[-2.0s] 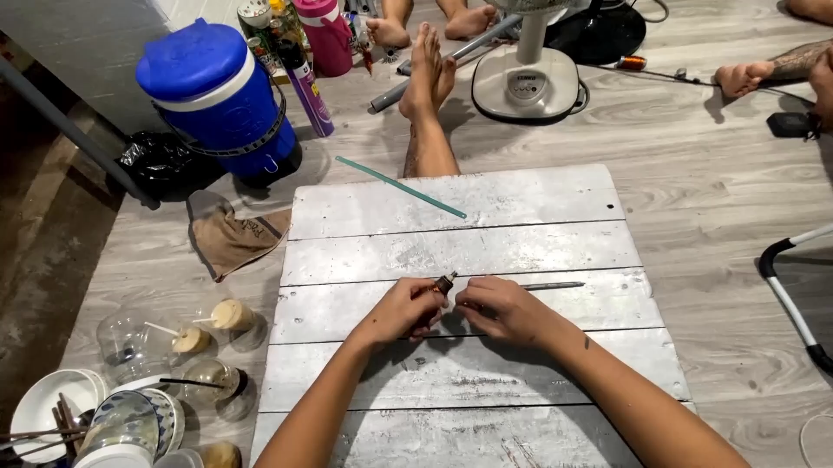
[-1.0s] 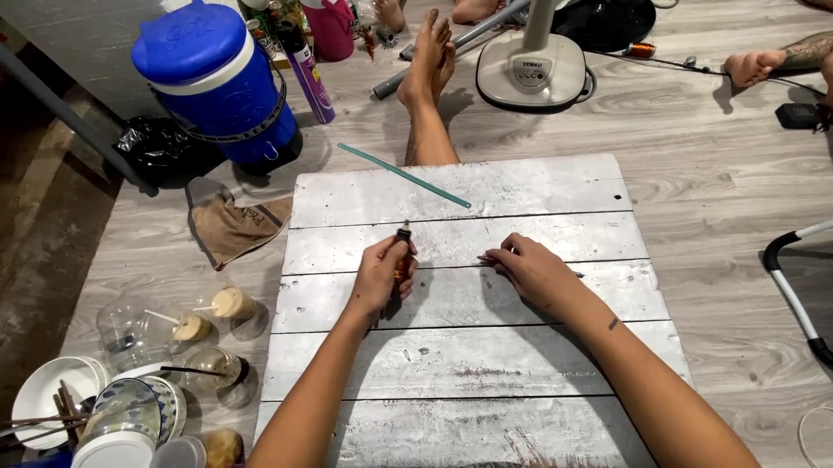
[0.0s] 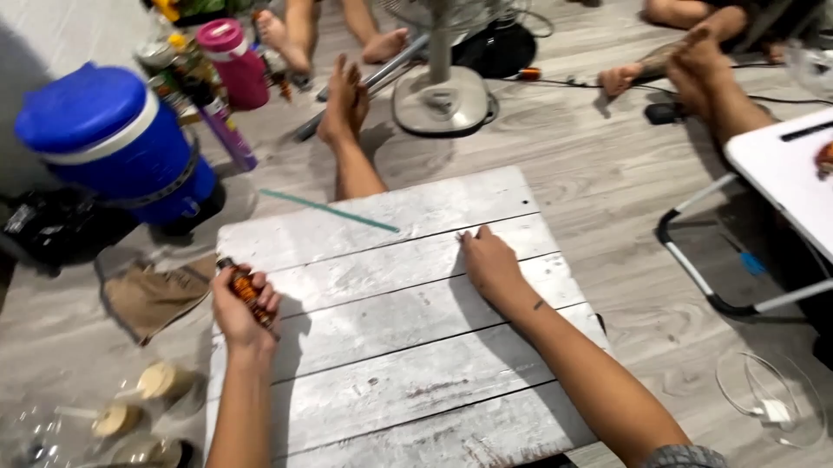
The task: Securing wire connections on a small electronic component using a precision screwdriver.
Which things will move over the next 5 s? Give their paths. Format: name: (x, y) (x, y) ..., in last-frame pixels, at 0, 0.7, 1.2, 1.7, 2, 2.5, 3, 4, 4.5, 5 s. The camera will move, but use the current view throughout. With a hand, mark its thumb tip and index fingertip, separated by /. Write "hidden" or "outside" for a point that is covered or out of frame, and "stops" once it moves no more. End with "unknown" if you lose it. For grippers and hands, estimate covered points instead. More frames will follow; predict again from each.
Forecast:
orange and black bulb-shaped component with metal tip: (247, 291) (377, 305) (385, 325) (400, 344) (383, 324) (386, 327) (400, 343) (403, 345) (374, 315) (397, 346)
thin gray screwdriver with orange grip: (479, 254) (490, 306) stops
left hand: (225, 265)/(243, 267) (384, 307)/(388, 317) (394, 331)/(388, 315) (415, 355)/(397, 344) (399, 335)/(379, 314) (397, 339)/(380, 309) (416, 361)/(395, 329) (410, 364)/(394, 329) (392, 325)/(366, 298) (415, 370)/(398, 335)
right hand: (464, 243)/(467, 240) (395, 323)/(398, 318) (403, 326)/(406, 330) (408, 321)/(408, 318) (404, 338)/(402, 333) (412, 328)/(412, 329) (409, 322)/(410, 320) (414, 314)/(416, 314) (408, 330)/(407, 325) (417, 324)/(419, 321)

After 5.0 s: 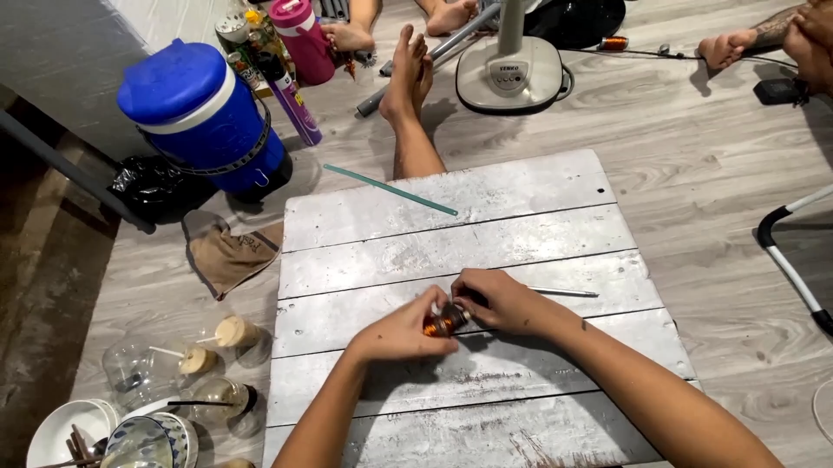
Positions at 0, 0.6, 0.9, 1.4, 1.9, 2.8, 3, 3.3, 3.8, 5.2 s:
orange and black bulb-shaped component with metal tip: (441, 322) (429, 290) (429, 286) (422, 284) (417, 282) (407, 276) (405, 277) (404, 287) (427, 330) (449, 327)
left hand: (458, 348)/(443, 312) (444, 303)/(433, 284) (447, 297)/(444, 297) (434, 289)/(435, 292) (429, 285)/(430, 286) (405, 266)/(418, 278) (403, 264)/(416, 277) (405, 269)/(418, 284) (429, 311)/(437, 329) (450, 339)/(437, 357)
right hand: (464, 302)/(465, 300) (460, 307)/(461, 303) (464, 303)/(463, 296) (462, 297)/(459, 290) (464, 297)/(454, 293) (460, 311)/(465, 308) (460, 305)/(466, 301) (465, 293)/(468, 290) (461, 296)/(451, 288) (455, 303)/(458, 302)

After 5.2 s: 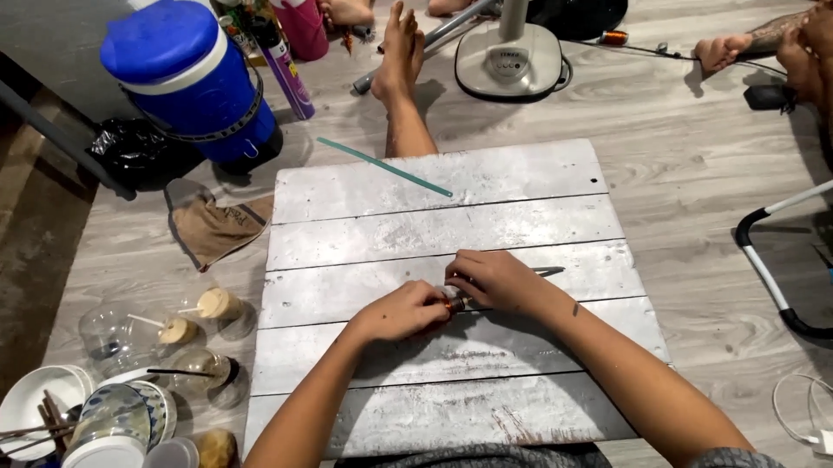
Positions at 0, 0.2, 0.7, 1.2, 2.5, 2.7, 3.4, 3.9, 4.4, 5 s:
orange and black bulb-shaped component with metal tip: (446, 304) (437, 287) (431, 260) (357, 237) (407, 237) (422, 246) (444, 278) (444, 290) (419, 266) (429, 282)
thin gray screwdriver with orange grip: (539, 270) (539, 270) (539, 270) (517, 256) (553, 245) stops
left hand: (447, 316)/(434, 333) (443, 296)/(431, 317) (433, 258)/(431, 278) (354, 211)/(367, 225) (411, 236)/(418, 250) (430, 247)/(431, 260) (452, 285)/(432, 305) (447, 300)/(434, 313) (432, 282)/(422, 285) (444, 300)/(432, 303)
right hand: (453, 280)/(457, 279) (449, 280)/(461, 278) (453, 277)/(456, 271) (469, 250)/(464, 244) (459, 256)/(450, 234) (441, 266)/(439, 257) (466, 275)/(452, 275) (449, 283)/(447, 276) (452, 283)/(451, 281) (454, 285)/(456, 288)

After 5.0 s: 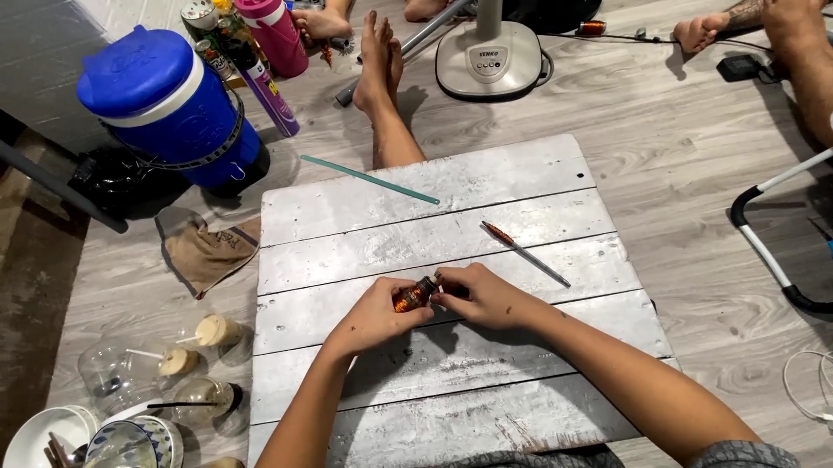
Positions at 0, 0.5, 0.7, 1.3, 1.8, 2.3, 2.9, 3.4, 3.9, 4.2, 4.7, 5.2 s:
orange and black bulb-shaped component with metal tip: (413, 296) (444, 330) (434, 306) (414, 279) (440, 314) (421, 274) (423, 278) (437, 304) (450, 325) (422, 289) (383, 252) (333, 249)
thin gray screwdriver with orange grip: (526, 254) (526, 254) (526, 254) (526, 254) (526, 254) (526, 254) (526, 254) (479, 288) (472, 282) (472, 282) (483, 281) (493, 257)
left hand: (429, 313)/(418, 317) (449, 352)/(432, 354) (446, 324)/(437, 328) (423, 272)/(421, 293) (450, 322)/(429, 343) (427, 277)/(422, 297) (427, 283)/(422, 305) (445, 310)/(431, 333) (456, 332)/(431, 347) (436, 296)/(429, 307) (386, 242)/(393, 252) (325, 224)/(341, 231)
right hand: (438, 297)/(440, 300) (436, 286)/(437, 282) (435, 293)/(434, 288) (443, 282)/(438, 285) (442, 283)/(444, 283) (436, 285)/(436, 285) (443, 279)/(444, 277) (443, 267)/(435, 260) (447, 264)/(434, 259) (441, 277)/(432, 270) (443, 270)/(440, 266) (457, 258)/(452, 242)

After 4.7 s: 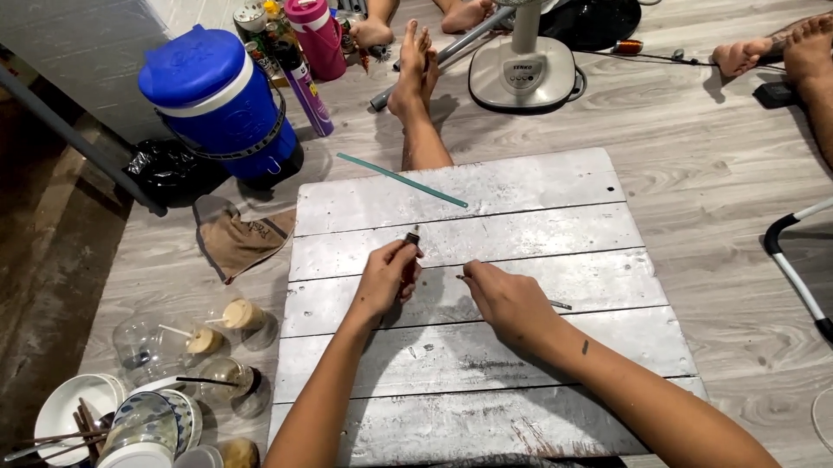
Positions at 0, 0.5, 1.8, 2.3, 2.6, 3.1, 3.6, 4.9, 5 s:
orange and black bulb-shaped component with metal tip: (409, 257) (361, 251) (358, 232) (439, 272) (448, 293) (446, 291) (448, 305) (446, 295) (444, 288)
thin gray screwdriver with orange grip: (514, 292) (524, 271) hidden (539, 273) stops
left hand: (413, 247)/(419, 258) (356, 225)/(369, 234) (367, 229)/(371, 242) (453, 276)/(443, 272) (460, 307)/(449, 272) (452, 307)/(437, 271) (451, 323)/(446, 278) (452, 315)/(443, 282) (451, 306)/(441, 276)
right hand: (469, 280)/(465, 276) (483, 269)/(478, 253) (530, 227)/(527, 204) (457, 282)/(461, 278) (470, 287)/(465, 287) (461, 300)/(456, 296) (470, 289)/(467, 288) (458, 299)/(461, 296) (457, 302)/(458, 298)

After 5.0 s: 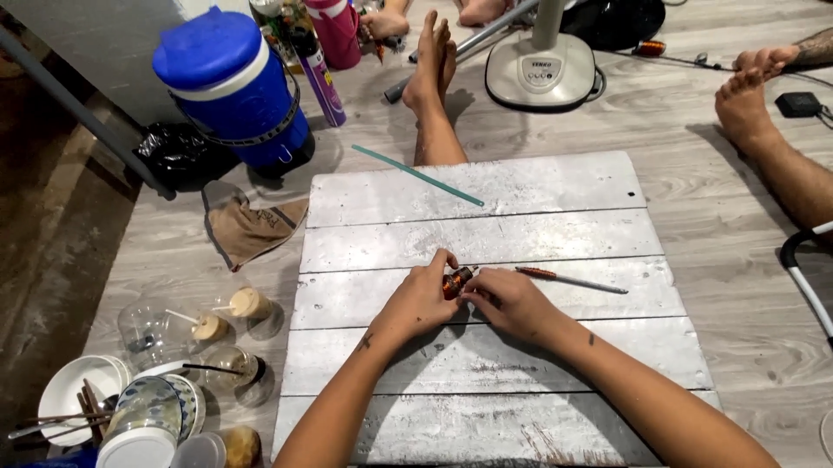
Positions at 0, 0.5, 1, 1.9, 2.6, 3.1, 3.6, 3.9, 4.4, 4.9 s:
orange and black bulb-shaped component with metal tip: (454, 282) (442, 281) (460, 314) (448, 289) (443, 287) (439, 270) (403, 250) (383, 250) (331, 237) (359, 248)
thin gray screwdriver with orange grip: (570, 281) (570, 281) (570, 281) (570, 281) (550, 352) (529, 301) (515, 266) (528, 260) (556, 249) (572, 251)
left hand: (461, 301)/(452, 270) (456, 290)/(448, 293) (473, 330)/(451, 335) (467, 289)/(458, 305) (458, 292)/(449, 291) (446, 268)/(442, 291) (401, 236)/(414, 250) (380, 228)/(391, 240) (320, 210)/(337, 219) (353, 221)/(368, 231)
right hand: (467, 297)/(468, 293) (467, 294)/(465, 293) (469, 290)/(473, 288) (476, 288)/(476, 287) (459, 296)/(460, 289) (465, 304)/(451, 274) (500, 273)/(477, 249) (516, 260)/(490, 240) (539, 248)/(530, 226) (563, 247)/(562, 230)

